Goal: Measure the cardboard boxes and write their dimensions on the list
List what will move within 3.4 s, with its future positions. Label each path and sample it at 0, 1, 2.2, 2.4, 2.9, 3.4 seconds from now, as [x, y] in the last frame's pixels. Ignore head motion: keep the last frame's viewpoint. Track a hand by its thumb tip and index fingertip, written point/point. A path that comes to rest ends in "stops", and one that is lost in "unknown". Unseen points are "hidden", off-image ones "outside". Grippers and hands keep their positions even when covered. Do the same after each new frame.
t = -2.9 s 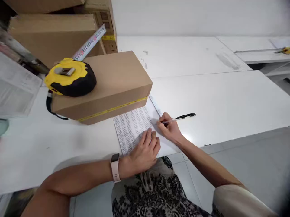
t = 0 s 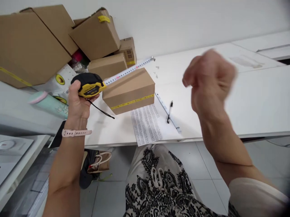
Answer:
yellow and black tape measure: [88, 86] [89, 87] [83, 91] [83, 91] [75, 95] [139, 123]
left hand: [81, 81]/[86, 82] [80, 77]/[86, 81] [72, 84]/[80, 86] [73, 84]/[81, 87] [63, 90]/[73, 88] [132, 123]/[142, 113]
right hand: [184, 63]/[175, 77] [148, 72]/[146, 72] [150, 80]/[145, 73] [150, 79]/[146, 74] [149, 66]/[147, 62] [129, 70]/[125, 70]

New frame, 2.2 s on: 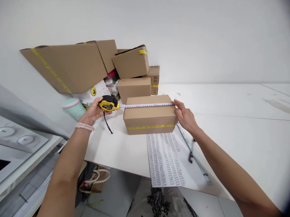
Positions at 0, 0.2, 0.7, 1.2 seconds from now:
yellow and black tape measure: [109, 104] [109, 104] [105, 109] [170, 164]
left hand: [104, 98]/[109, 100] [104, 98]/[109, 101] [99, 105]/[106, 104] [168, 169]/[174, 151]
right hand: [178, 109]/[173, 100] [179, 108]/[173, 101] [182, 97]/[179, 92] [157, 94]/[152, 93]

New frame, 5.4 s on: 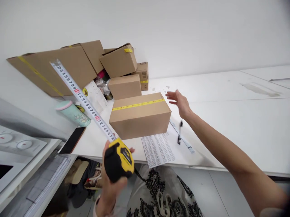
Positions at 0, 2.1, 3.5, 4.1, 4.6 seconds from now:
yellow and black tape measure: [119, 160] hidden [122, 102] stops
black and clear pen: [180, 133] [184, 131] [187, 127] stops
right hand: [178, 87]/[166, 91] [182, 121]/[180, 121] [169, 131]/[174, 134] stops

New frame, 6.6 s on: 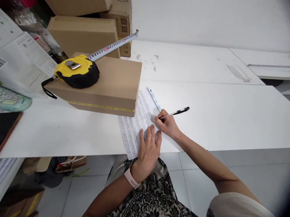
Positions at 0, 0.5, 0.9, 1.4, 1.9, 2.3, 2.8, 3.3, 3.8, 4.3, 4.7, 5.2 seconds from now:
yellow and black tape measure: [77, 72] [77, 72] [77, 72] [77, 72] [77, 72] [77, 72] [77, 72] [79, 71] [81, 67] [43, 84] [23, 68] [40, 123]
cardboard box with yellow tape stripe: [101, 86] [101, 86] [101, 86] [101, 86] [101, 86] [101, 86] [101, 86] [101, 86] [101, 86] [101, 86] [100, 87] [127, 115]
black and clear pen: [173, 114] [173, 114] [174, 113] [174, 113] [174, 113] [174, 113] [179, 119] [169, 118] stops
left hand: [157, 147]/[158, 131] [157, 147]/[158, 131] [157, 147]/[159, 131] [157, 147]/[159, 131] [157, 147]/[159, 131] [157, 147]/[159, 131] [159, 149]/[159, 131] [93, 103]/[78, 90] [97, 79]/[57, 51] outside/[19, 63] outside outside
right hand: [154, 118]/[159, 120] [155, 117]/[160, 120] [155, 117]/[160, 120] [155, 117]/[160, 120] [155, 117]/[161, 119] [155, 117]/[161, 119] [169, 107]/[167, 106] [174, 109]/[165, 101] [172, 106]/[166, 102] [171, 106]/[167, 101] [130, 113]/[136, 85] [164, 113]/[169, 87]

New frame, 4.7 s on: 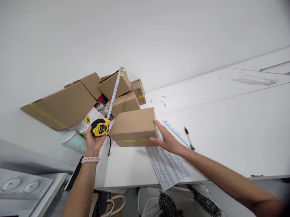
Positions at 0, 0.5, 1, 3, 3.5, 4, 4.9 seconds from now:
yellow and black tape measure: [100, 127] [105, 156] [104, 153] hidden [205, 201] [209, 207] [138, 192]
cardboard box with yellow tape stripe: [134, 128] [151, 142] stops
left hand: [94, 123]/[99, 121] [93, 147]/[100, 144] [101, 145]/[106, 143] unknown
right hand: [153, 140]/[153, 122] [176, 135]/[174, 117] [185, 114]/[178, 111] [164, 110]/[161, 104] [141, 118]/[137, 119] [140, 125]/[139, 125] [171, 112]/[167, 110]

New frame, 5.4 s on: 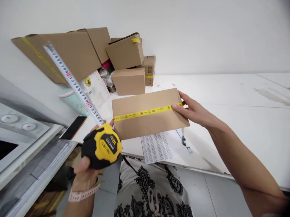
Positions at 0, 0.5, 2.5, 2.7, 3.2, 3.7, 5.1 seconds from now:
yellow and black tape measure: [102, 146] [157, 172] [102, 147] [108, 138] [119, 129] hidden [120, 97]
cardboard box with yellow tape stripe: [150, 113] [144, 110] [143, 111] [143, 107] [140, 100] [138, 102] [138, 102]
black and clear pen: [183, 137] [183, 137] [183, 137] [183, 137] [183, 137] [185, 133] [186, 131]
left hand: [83, 155]/[97, 124] [136, 173]/[153, 145] [89, 150]/[97, 126] [99, 141]/[104, 123] [119, 130]/[117, 118] unknown
right hand: [173, 106]/[172, 91] [155, 86]/[153, 82] [174, 80]/[167, 90] [166, 96]/[161, 94] [160, 109]/[164, 96] [181, 117]/[184, 121] [168, 131]/[171, 132]

